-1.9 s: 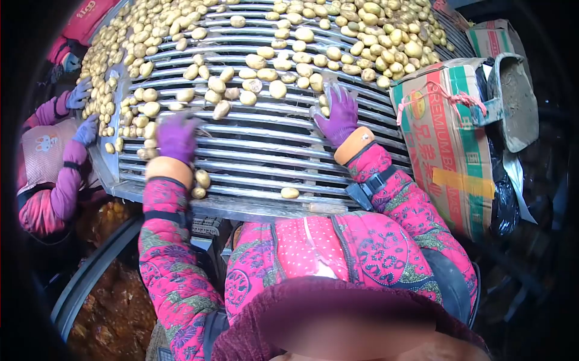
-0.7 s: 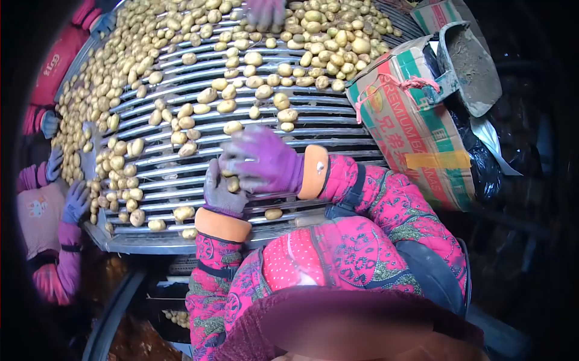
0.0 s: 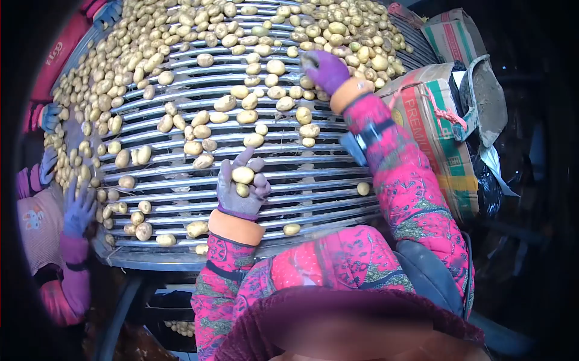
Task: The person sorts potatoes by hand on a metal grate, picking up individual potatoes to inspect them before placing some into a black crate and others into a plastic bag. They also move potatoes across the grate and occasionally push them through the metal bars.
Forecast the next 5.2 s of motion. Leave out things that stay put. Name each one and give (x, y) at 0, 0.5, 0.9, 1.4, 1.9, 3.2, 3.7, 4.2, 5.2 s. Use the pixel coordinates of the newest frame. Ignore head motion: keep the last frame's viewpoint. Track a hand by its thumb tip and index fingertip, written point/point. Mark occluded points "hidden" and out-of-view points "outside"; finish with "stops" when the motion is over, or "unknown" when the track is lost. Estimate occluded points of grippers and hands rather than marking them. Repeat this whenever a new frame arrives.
pale oval potato: (242, 175) (239, 174) (235, 168) (239, 170) (239, 168) (243, 168) (241, 169) (219, 188) (241, 247)
small round potato: (242, 190) (238, 188) (237, 184) (238, 184) (238, 182) (241, 182) (239, 184) (222, 205) (255, 267)
dark green potato: (309, 63) (254, 173) (249, 171) (252, 176) (250, 174) (253, 176) (252, 177) (234, 192) (270, 250)
pale green potato: hidden (257, 30) (254, 89) (256, 168) (260, 170) (267, 169) (266, 165) (244, 171) (246, 201)
left hand: (220, 162)/(248, 150) (214, 164)/(241, 155) (212, 165)/(237, 146) (212, 168)/(241, 146) (214, 166)/(243, 146) (219, 165)/(248, 147) (225, 164)/(246, 147) (195, 191)/(213, 163) (229, 255)/(237, 231)
right hand: (305, 66)/(303, 56) (260, 51)/(255, 41) (236, 56)/(233, 51) (257, 48)/(251, 36) (279, 30)/(280, 23) (239, 42)/(237, 38) (231, 47)/(228, 45) (231, 68)/(228, 61) (294, 286)/(273, 263)

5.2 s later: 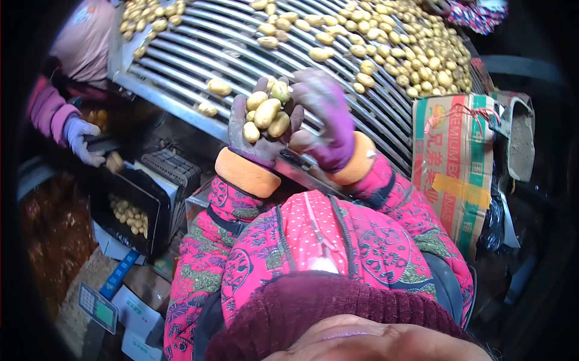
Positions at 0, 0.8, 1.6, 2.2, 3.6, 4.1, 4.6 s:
large yellow potato: hidden hidden hidden hidden (359, 76) (305, 102) (235, 125)
left hand: (240, 101)/(267, 83) (182, 226)/(185, 220) (333, 102)/(343, 82) (333, 107)/(343, 91) (305, 84)/(311, 82) (247, 133)/(269, 119) (205, 124)/(237, 111)
right hand: (294, 136)/(295, 89) (371, 114)/(380, 100) (388, 30)/(412, 25) (418, 58)/(430, 49) (386, 73)/(363, 53) (339, 94)/(289, 96) (309, 136)/(281, 104)

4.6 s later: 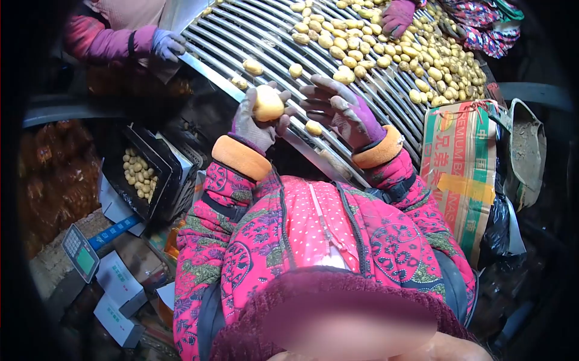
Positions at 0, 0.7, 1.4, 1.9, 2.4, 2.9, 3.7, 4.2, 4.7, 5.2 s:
large yellow potato: (267, 103) (250, 40) outside outside outside outside hidden hidden hidden hidden
tapered pale potato: hidden hidden hidden hidden (331, 70) (317, 71) (279, 84) (193, 210) hidden hidden
round yellow potato: hidden hidden hidden hidden hidden (364, 14) (284, 63) (194, 192) hidden hidden
oval yellow potato: hidden hidden hidden hidden hidden hidden (342, 39) (358, 82) (328, 122) (356, 91)
left hand: (246, 88)/(274, 86) (241, 26)/(246, 34) (343, 57)/(354, 66) (344, 57)/(356, 66) (334, 54)/(341, 59) (320, 50)/(323, 51) (272, 51)/(298, 52) (189, 190)/(194, 183) (328, 124)/(336, 93) (352, 88)/(354, 77)
right hand: (338, 98)/(315, 80) (396, 104)/(391, 98) (397, 61)/(403, 52) (398, 64)/(404, 54) (364, 29)/(364, 19) (358, 18)/(359, 11) (339, 42)/(338, 30) (357, 82)/(356, 72) (339, 108)/(328, 104) (393, 100)/(372, 96)

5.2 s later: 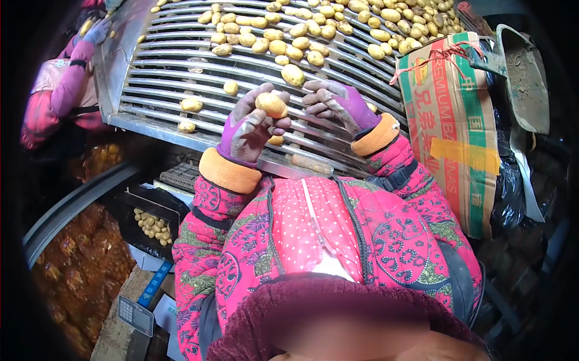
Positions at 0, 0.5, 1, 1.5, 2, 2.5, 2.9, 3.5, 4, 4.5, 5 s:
oblong greenish-yellow potato: hidden hidden hidden hidden hidden (354, 10) (347, 18) (351, 42) (279, 74) (256, 92) (242, 112)
left hand: (258, 111)/(269, 85) (279, 85)/(282, 87) (280, 59)/(276, 38) (304, 67)/(306, 50) (287, 64)/(288, 48) (288, 56)/(292, 51) (283, 47)/(298, 51) (279, 49)/(297, 53) (278, 62)/(290, 61) (244, 73)/(265, 75) (234, 87)/(242, 96)
right hand: (323, 89)/(306, 89) (361, 42)/(381, 28) outside (351, 20)/(371, 10) (368, 2)/outside (348, 13)/(353, 2) (348, 26)/(351, 12) (352, 52)/(354, 31) (384, 14)/(392, 2) (352, 30)/(361, 6) (503, 77)/(542, 82)

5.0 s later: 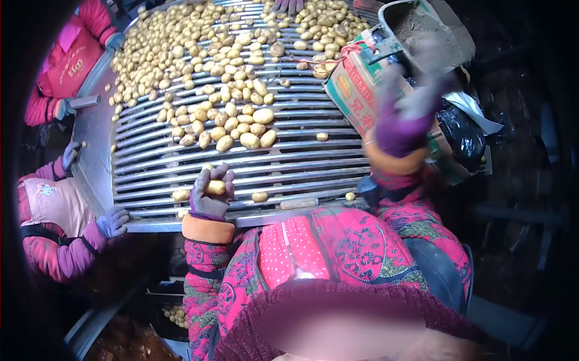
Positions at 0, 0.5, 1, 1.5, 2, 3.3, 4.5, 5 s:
oblong greenish-yellow potato: (215, 187) (217, 174) (230, 157) (218, 162) (215, 150) (212, 193) (223, 177) (228, 180)
pale oval potato: hidden (258, 84) (234, 139) (220, 145) (205, 136) (200, 178) (208, 163) (213, 165)
small oval potato: hidden hidden hidden hidden (225, 139) (214, 177) (224, 162) (228, 164)
blemished brown potato: hidden hidden hidden hidden hidden (215, 164) (229, 152) (234, 154)
left hand: (202, 169)/(211, 174) (208, 156)/(217, 147) (227, 133)/(238, 125) (205, 136)/(229, 131) (188, 132)/(212, 122) (182, 171)/(203, 150) (193, 159)/(214, 137) (198, 160)/(221, 138)
right hand: (369, 64)/(395, 41) (258, 91)/(262, 79) (257, 66)/(256, 54) (250, 57)/(252, 49) (240, 83)/(236, 69) (251, 93)/(247, 85) (285, 88)/(279, 77) (265, 114)/(259, 96)

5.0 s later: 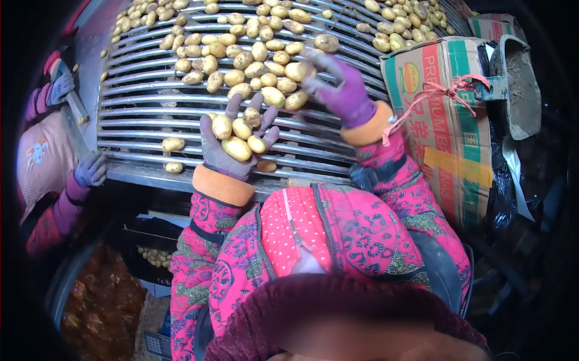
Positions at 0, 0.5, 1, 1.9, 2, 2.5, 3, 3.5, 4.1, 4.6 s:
oblong greenish-yellow potato: (237, 149) (216, 196) (208, 256) hidden hidden hidden hidden hidden hidden hidden
pale oval potato: (222, 126) (195, 182) (196, 251) hidden hidden hidden hidden hidden hidden hidden
small oval potato: (242, 128) (212, 178) (203, 246) hidden hidden hidden hidden hidden hidden hidden
blemished brown potato: (252, 117) (215, 164) (204, 239) hidden hidden hidden hidden hidden hidden hidden
small yellow potato: (257, 144) (231, 189) (214, 249) hidden hidden hidden hidden hidden hidden hidden
dark-spotted potato: (306, 70) (229, 168) (212, 239) hidden hidden hidden hidden hidden hidden hidden
left hand: (202, 116)/(240, 93) (173, 177)/(196, 148) (186, 250)/(194, 233) (250, 164)/(254, 144) (230, 161)/(241, 143) (199, 238)/(197, 223) (169, 216)/(153, 206) (283, 160)/(291, 141) (215, 176)/(222, 154) (204, 241)/(195, 235)
right hand: (309, 80)/(308, 53) (240, 183)/(221, 159) (315, 122)/(310, 104) (259, 103)/(251, 99) (255, 103)/(246, 97) (304, 85)/(314, 61) (235, 98)/(239, 63) (291, 30)/(283, 15) (252, 127)/(241, 112) (263, 108)/(262, 80)

